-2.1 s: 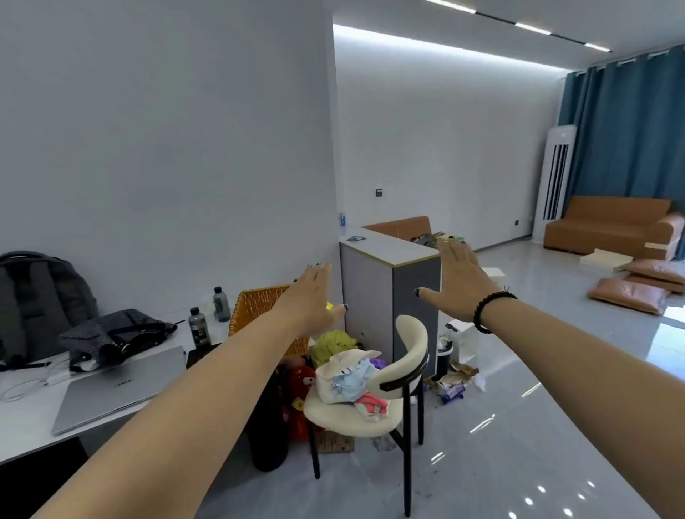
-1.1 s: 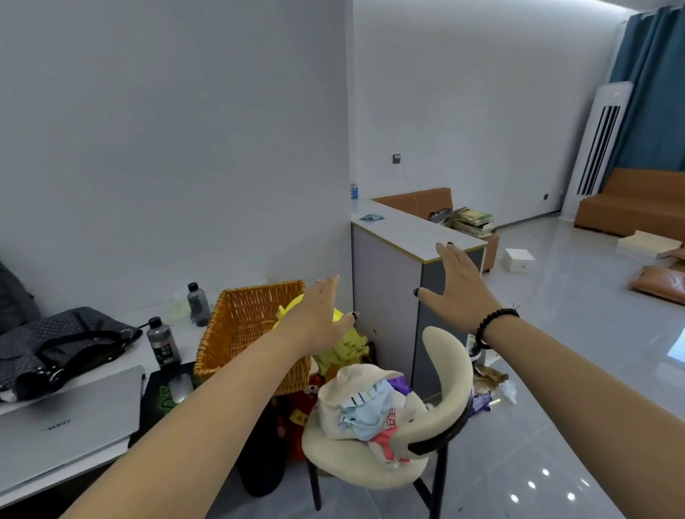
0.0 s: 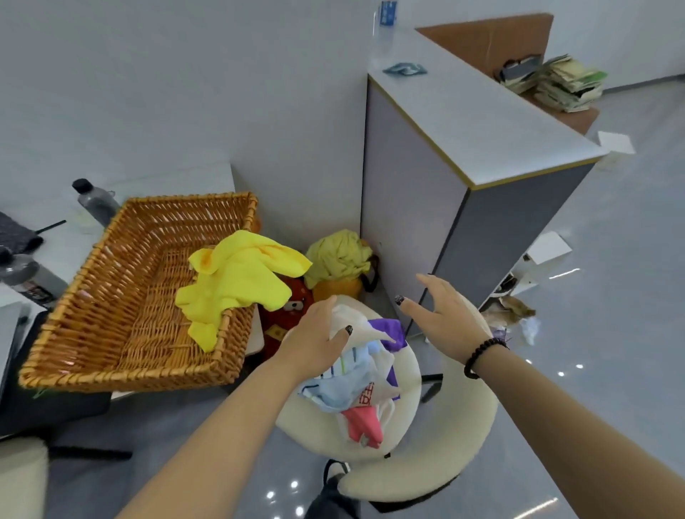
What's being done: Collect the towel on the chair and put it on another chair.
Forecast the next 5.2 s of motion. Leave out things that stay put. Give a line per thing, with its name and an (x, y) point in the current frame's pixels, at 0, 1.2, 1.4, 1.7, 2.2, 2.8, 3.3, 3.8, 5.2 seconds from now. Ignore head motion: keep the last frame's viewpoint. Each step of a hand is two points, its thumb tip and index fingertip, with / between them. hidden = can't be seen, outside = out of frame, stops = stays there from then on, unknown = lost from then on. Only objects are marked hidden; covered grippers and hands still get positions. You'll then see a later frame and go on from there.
bundle of cream, white and pink towels: (359, 380) (329, 330) (334, 325) (372, 302) (355, 321) (339, 332) (328, 361) (336, 368) (419, 289)
light blue striped towel: (342, 380) (342, 380) (342, 380) (342, 380) (342, 380) (389, 315) (409, 331) (402, 321) hidden
left hand: (349, 325)/(331, 291) (342, 356)/(328, 335) (357, 344)/(329, 324) (352, 331)/(348, 313) (351, 292)/(349, 284) (320, 314)/(343, 325) (312, 333)/(314, 343) (323, 328)/(320, 340) (405, 268)/(421, 270)
right hand: (402, 299)/(417, 270) (354, 328)/(356, 328) (345, 322)/(346, 320) (374, 269)/(372, 264) (365, 345)/(377, 284) (320, 353)/(324, 337) (395, 342)/(419, 333) (361, 350)/(374, 345) (431, 308)/(427, 265)

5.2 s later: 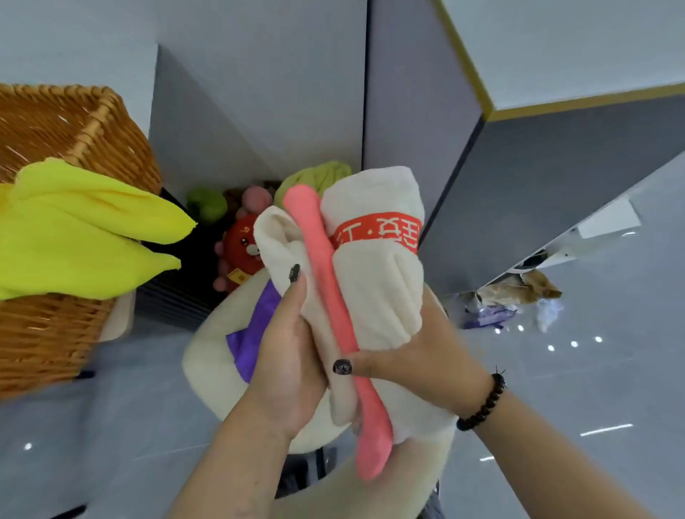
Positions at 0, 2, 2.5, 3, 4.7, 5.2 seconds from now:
bundle of cream, white and pink towels: (348, 300) hidden hidden outside hidden hidden
light blue striped towel: hidden (421, 327) (579, 304) outside hidden hidden
left hand: (310, 270)/(355, 268) (435, 336)/(425, 327) outside/(652, 309) unknown

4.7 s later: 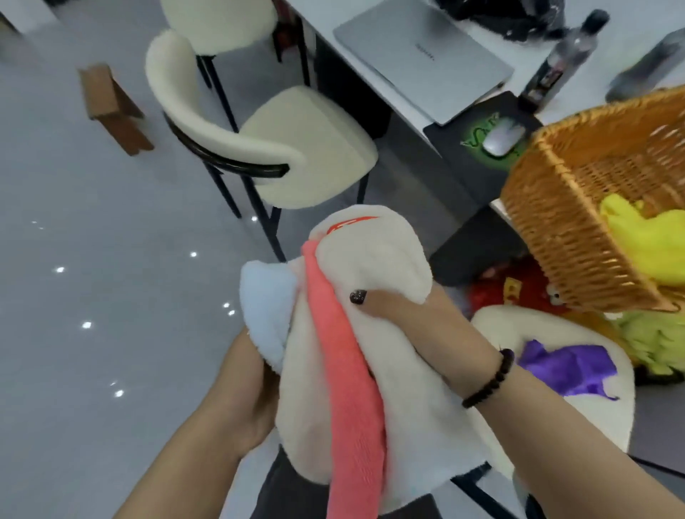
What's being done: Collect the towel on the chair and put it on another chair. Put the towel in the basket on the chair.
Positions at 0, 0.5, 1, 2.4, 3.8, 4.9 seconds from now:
bundle of cream, white and pink towels: (359, 358) outside outside outside outside outside
light blue striped towel: (268, 305) outside outside outside outside hidden
right hand: (353, 294)/(354, 263) (44, 97)/(41, 86) outside outside outside outside

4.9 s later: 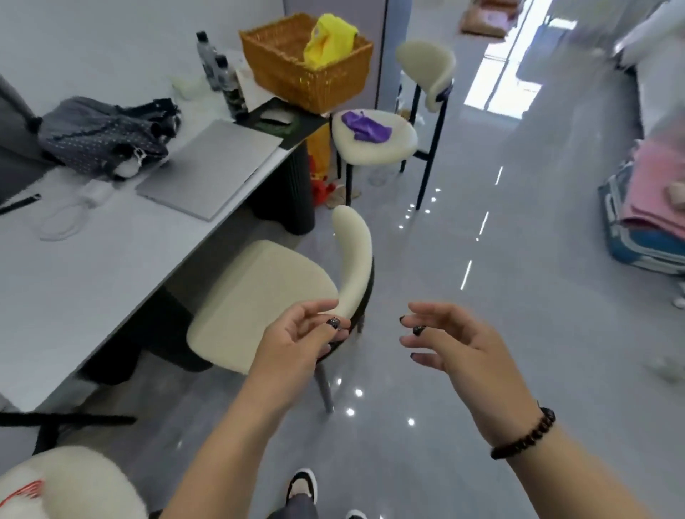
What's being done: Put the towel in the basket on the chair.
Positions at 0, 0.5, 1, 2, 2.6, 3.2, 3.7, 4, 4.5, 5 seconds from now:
purple towel: (366, 127) (366, 127) (366, 127) (366, 127) (369, 126) (384, 53) (392, 34) (372, 33) (374, 25) (372, 36)
yellow towel: (330, 40) (330, 40) (330, 40) (330, 40) (330, 40) (330, 40) (330, 40) (334, 47) (328, 16) outside
left hand: (329, 326)/(340, 306) (439, 212)/(446, 202) (444, 121)/(449, 115) (385, 99)/(386, 97) (376, 128)/(377, 125) (390, 27)/(390, 31) outside (345, 46)/(311, 28) outside outside
right hand: (417, 336)/(408, 312) (498, 205)/(492, 192) (494, 116)/(487, 111) (410, 59)/(407, 60) (407, 88)/(403, 90) (387, 42)/(387, 50) (388, 12)/(383, 11) (367, 6)/(362, 5) outside outside/(354, 1)

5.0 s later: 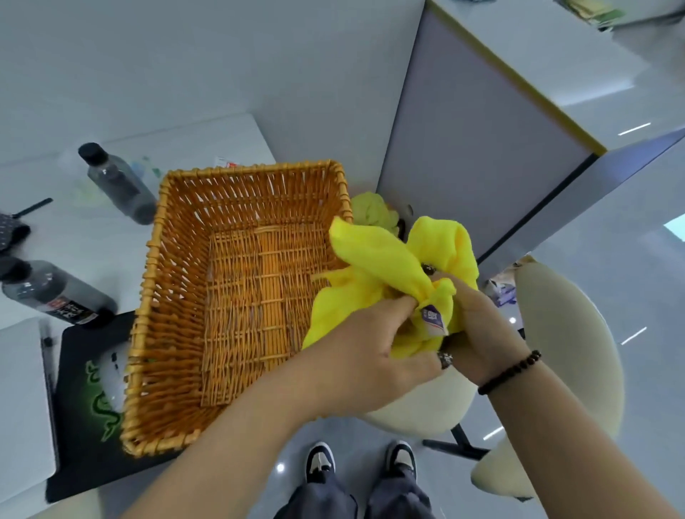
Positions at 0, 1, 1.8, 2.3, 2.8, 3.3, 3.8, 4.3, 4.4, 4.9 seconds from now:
purple towel: (419, 326) (399, 340) (471, 381) outside outside hidden hidden hidden hidden hidden
yellow towel: (391, 284) (344, 299) (376, 369) outside hidden hidden hidden outside outside outside
wicker basket: (246, 305) (256, 302) (285, 467) outside hidden hidden hidden hidden hidden outside
left hand: (445, 350)/(451, 324) (163, 312)/(169, 297) outside unknown
right hand: (432, 276)/(398, 266) (329, 269)/(353, 241) (372, 373)/(370, 318) outside unknown

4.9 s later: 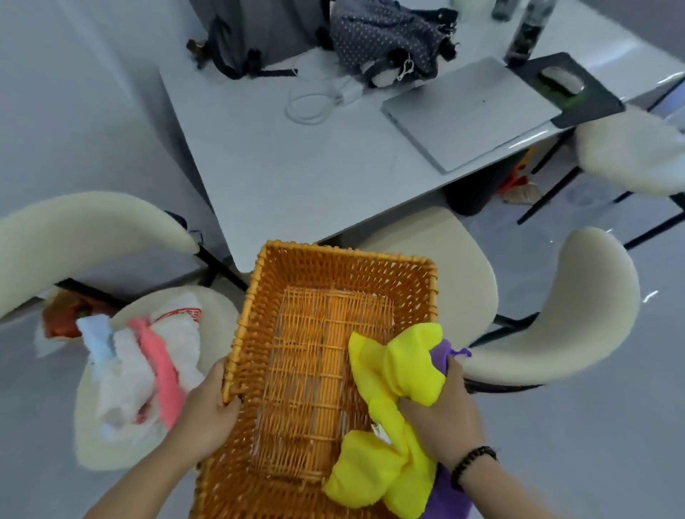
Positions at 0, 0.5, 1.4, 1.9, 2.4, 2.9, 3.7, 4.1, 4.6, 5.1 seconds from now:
purple towel: (447, 487) (423, 504) (475, 414) (467, 399) (415, 364) (299, 364) (126, 303) (108, 332) (116, 344) (123, 355)
yellow towel: (391, 417) (391, 415) (460, 351) (458, 350) (389, 323) (265, 353) (127, 343) (104, 366) (119, 379) (134, 391)
wicker basket: (321, 385) (333, 379) (413, 317) (421, 315) (446, 303) (446, 303) (446, 303) (446, 303) hidden hidden
left hand: (247, 390)/(249, 357) (257, 371)/(267, 340) (369, 285)/(380, 270) (385, 280)/(392, 271) (374, 302)/(383, 300) (265, 334)/(268, 326) (99, 347)/(106, 334) (85, 364)/(67, 336) unknown
right hand: (398, 398)/(426, 361) (399, 394)/(440, 362) (478, 337)/(502, 328) (476, 343)/(500, 329) (404, 305)/(407, 289) (277, 325)/(282, 332) (122, 321)/(143, 299) (117, 359)/(121, 333) unknown

